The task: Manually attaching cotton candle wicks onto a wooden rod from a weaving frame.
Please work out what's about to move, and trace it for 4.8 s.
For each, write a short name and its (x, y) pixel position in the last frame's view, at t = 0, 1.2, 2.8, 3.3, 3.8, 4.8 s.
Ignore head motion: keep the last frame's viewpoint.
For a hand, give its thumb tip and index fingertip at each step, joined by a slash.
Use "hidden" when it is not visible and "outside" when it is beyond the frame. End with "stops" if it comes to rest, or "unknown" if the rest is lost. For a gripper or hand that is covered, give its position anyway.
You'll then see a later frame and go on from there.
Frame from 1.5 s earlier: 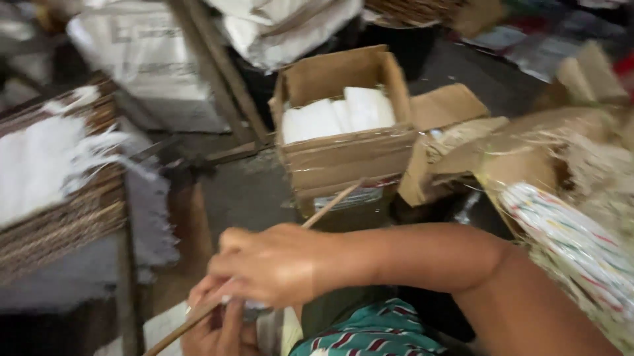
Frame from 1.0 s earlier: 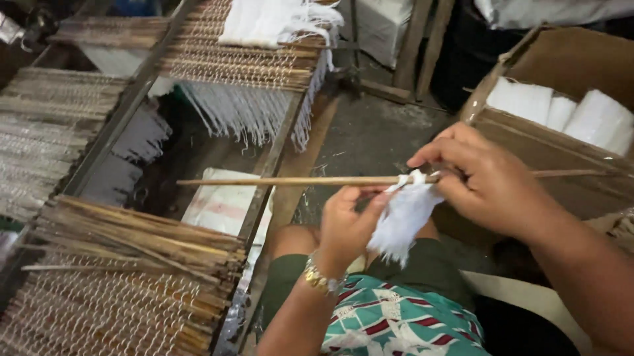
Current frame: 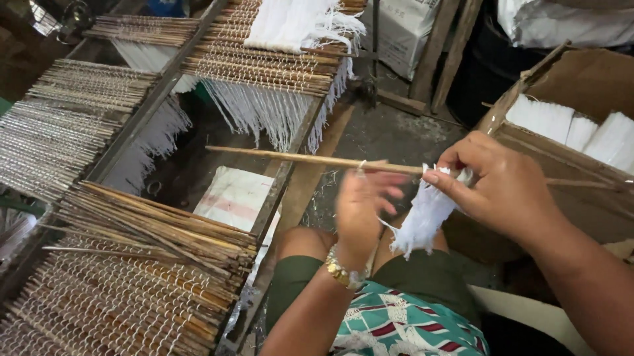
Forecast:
wooden rod for hanging wicks: (414, 170) (417, 169) (430, 156) (447, 139) (465, 120) (388, 151)
bundle of white cotton wicks: (428, 210) (425, 211) (439, 188) (456, 178) (475, 167) (425, 205)
left hand: (383, 179)/(391, 168) (396, 183)/(400, 179) (275, 158)/(276, 162) (300, 177)/(317, 192) (420, 159)/(432, 147) (423, 181)/(430, 167)
right hand: (432, 176)/(443, 175) (451, 174)/(430, 165) (454, 159)/(450, 154) unknown

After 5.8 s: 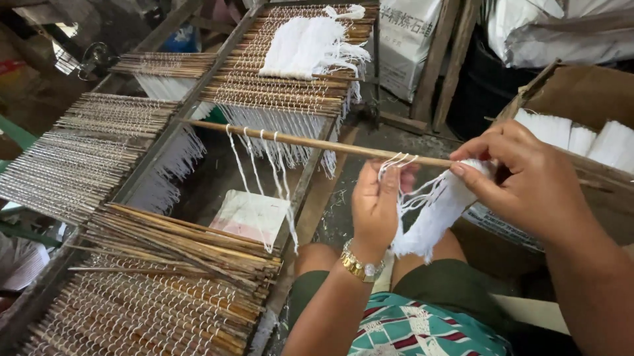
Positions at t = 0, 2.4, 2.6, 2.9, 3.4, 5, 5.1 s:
wooden rod for hanging wicks: (396, 156) (374, 133) (369, 141) (349, 148) (347, 147) (360, 132) (358, 133)
bundle of white cotton wicks: (442, 208) (463, 187) (444, 199) (446, 204) (451, 205) (471, 193) (468, 197)
left hand: (394, 170)/(405, 163) (433, 151)/(445, 138) (402, 147)/(420, 139) (435, 173)/(443, 168) (443, 180)/(446, 177) (329, 145)/(336, 153) (330, 158)/(349, 181)
right hand: (460, 169)/(454, 161) (482, 150)/(473, 132) (479, 155)/(471, 141) (468, 162)/(465, 155) (459, 167)/(476, 161) (484, 144)/(481, 140) unknown

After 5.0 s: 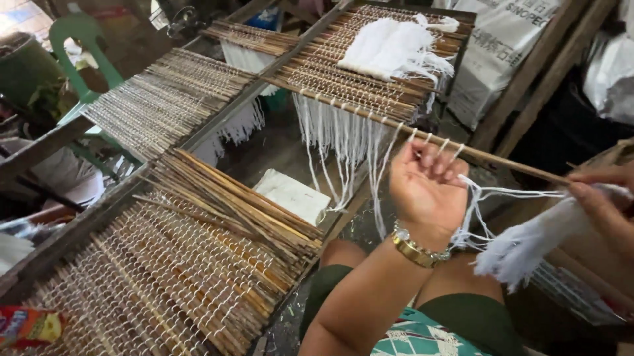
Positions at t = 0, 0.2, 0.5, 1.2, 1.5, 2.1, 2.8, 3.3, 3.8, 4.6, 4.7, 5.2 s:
wooden rod for hanging wicks: (436, 140) (434, 140) (431, 140) (421, 141) (391, 137) (386, 126) (387, 126) (391, 121) (404, 127) (421, 130) (424, 133) (459, 65)
bundle of white cotton wicks: (543, 232) (540, 235) (532, 240) (513, 253) (535, 237) (525, 255) (517, 242) (514, 236) (521, 235) (509, 227) (502, 228) (558, 204)
left hand: (412, 143)/(418, 152) (403, 157)/(416, 184) (410, 220)/(413, 230) (547, 208)/(543, 200) (515, 187)/(526, 190) (541, 198)/(544, 195) (537, 207)/(539, 200) (534, 207)/(532, 197) (504, 188)/(502, 179) (435, 148)/(443, 164) (427, 148)/(436, 159) (399, 200)/(412, 221)

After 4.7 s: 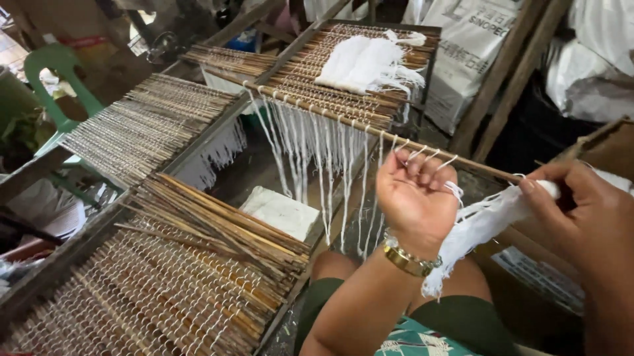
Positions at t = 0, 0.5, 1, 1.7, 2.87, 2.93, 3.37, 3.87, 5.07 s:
wooden rod for hanging wicks: (396, 139) (426, 73) (404, 121) (363, 137) (371, 137) (371, 140) (320, 141) (242, 136) (275, 143)
bundle of white cotton wicks: (477, 225) (532, 199) (496, 202) (476, 223) (474, 231) (468, 233) (448, 235) hidden (471, 313)
left hand: (399, 154)/(407, 164) (381, 206)/(395, 226) (477, 177)/(483, 162) (480, 180)/(482, 181) (486, 187)/(490, 188) (471, 180)/(479, 183) (426, 171)/(439, 172) (319, 146)/(336, 146) (395, 182)/(399, 169)
right hand: (528, 182)/(531, 181) (580, 145)/(566, 111) (541, 146)/(536, 146) (511, 182)/(508, 177) (511, 183)/(510, 170) (516, 184)/(501, 176) (522, 201)/(512, 193) unknown

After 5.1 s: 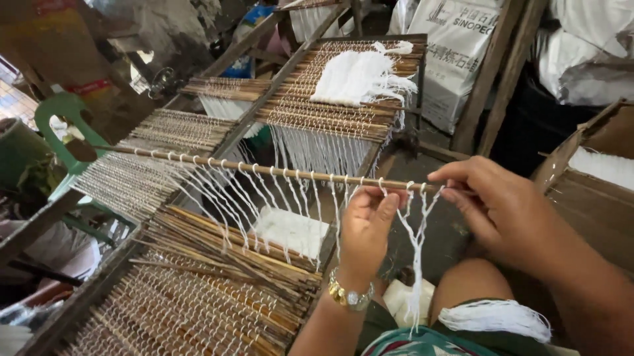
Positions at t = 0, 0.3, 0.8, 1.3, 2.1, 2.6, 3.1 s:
wooden rod for hanging wicks: (272, 171) (272, 171) (273, 160) (281, 70) (271, 121) (248, 207) (271, 190)
left hand: (395, 198)/(398, 184) (394, 198)/(410, 216) (363, 207)/(382, 224) (396, 285)/(401, 290) (401, 288)/(406, 291) stops
right hand: (446, 196)/(434, 181) (452, 200)/(441, 192) (441, 181)/(417, 168) (388, 61)/(380, 63) (339, 114)/(335, 114) (323, 219)/(313, 215) (339, 204)/(330, 201)

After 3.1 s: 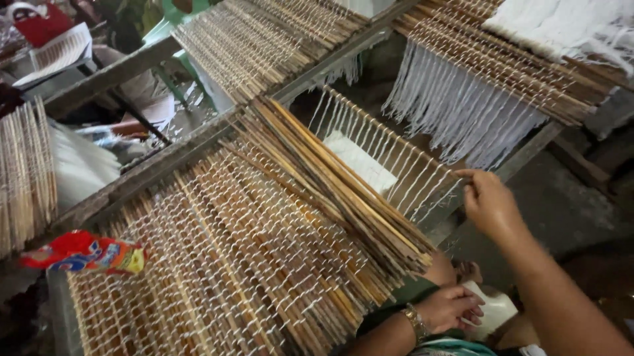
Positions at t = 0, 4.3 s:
wooden rod for hanging wicks: (390, 133) (486, 79)

